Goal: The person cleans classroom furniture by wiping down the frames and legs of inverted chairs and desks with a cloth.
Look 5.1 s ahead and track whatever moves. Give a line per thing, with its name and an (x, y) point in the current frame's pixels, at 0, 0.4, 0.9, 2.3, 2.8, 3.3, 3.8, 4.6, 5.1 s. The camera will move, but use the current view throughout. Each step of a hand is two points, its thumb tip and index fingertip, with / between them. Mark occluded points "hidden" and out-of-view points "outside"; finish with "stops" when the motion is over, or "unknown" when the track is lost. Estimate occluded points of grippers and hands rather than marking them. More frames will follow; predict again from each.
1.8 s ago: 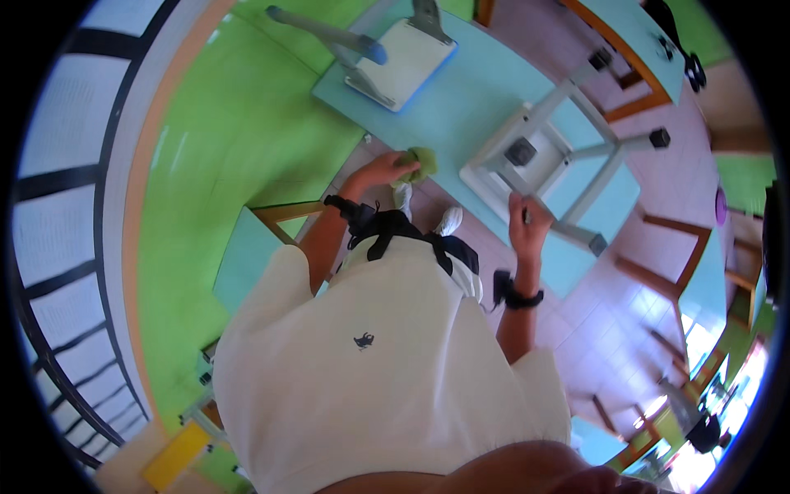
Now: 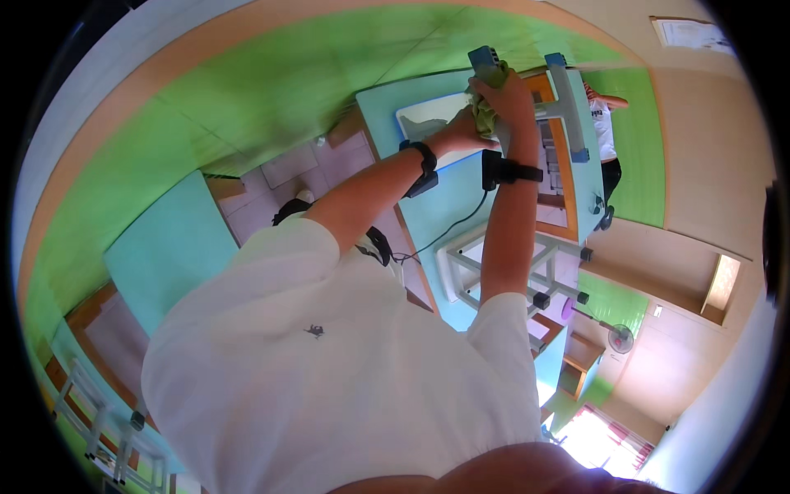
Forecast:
green cleaning cloth: (486, 109) (487, 108) (499, 131) (502, 117) (499, 110) (449, 172) (493, 159) (453, 178) (438, 183)
left hand: (496, 153)/(500, 115) (485, 140)/(483, 114) (481, 143)/(477, 123) (471, 146)/(469, 123) (473, 143)/(470, 119) (469, 140)/(467, 118) stops
right hand: (475, 84)/(503, 75) (476, 95)/(504, 90) (502, 116)/(519, 112) (514, 123)/(526, 120) (517, 109)/(528, 110) (463, 179)/(473, 168) (503, 163)/(528, 155) (465, 197)/(474, 177) (442, 191)/(451, 184)

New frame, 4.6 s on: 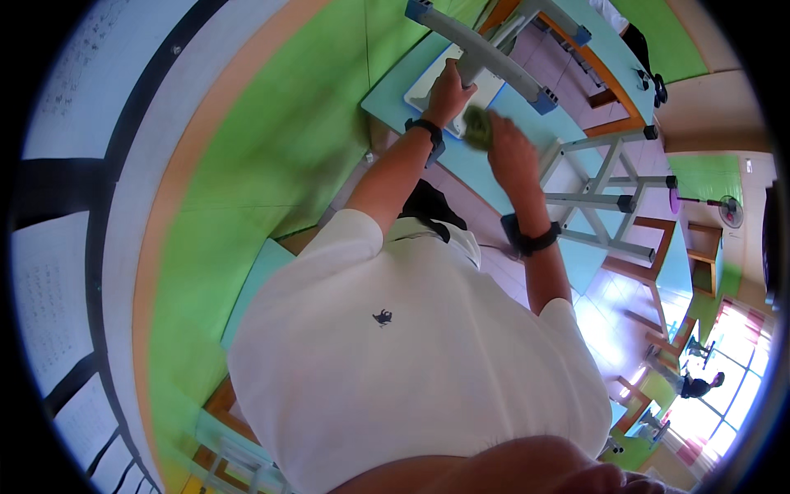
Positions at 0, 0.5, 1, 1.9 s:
green cleaning cloth: (478, 127) (479, 138) (451, 144) (485, 100)
left hand: (474, 87)/(458, 67) (474, 86)/(458, 67) (466, 98)/(448, 81) (461, 99)/(449, 96)
right hand: (499, 139)/(495, 116) (487, 144)/(492, 132) (459, 136)/(462, 133) (491, 96)/(494, 95)

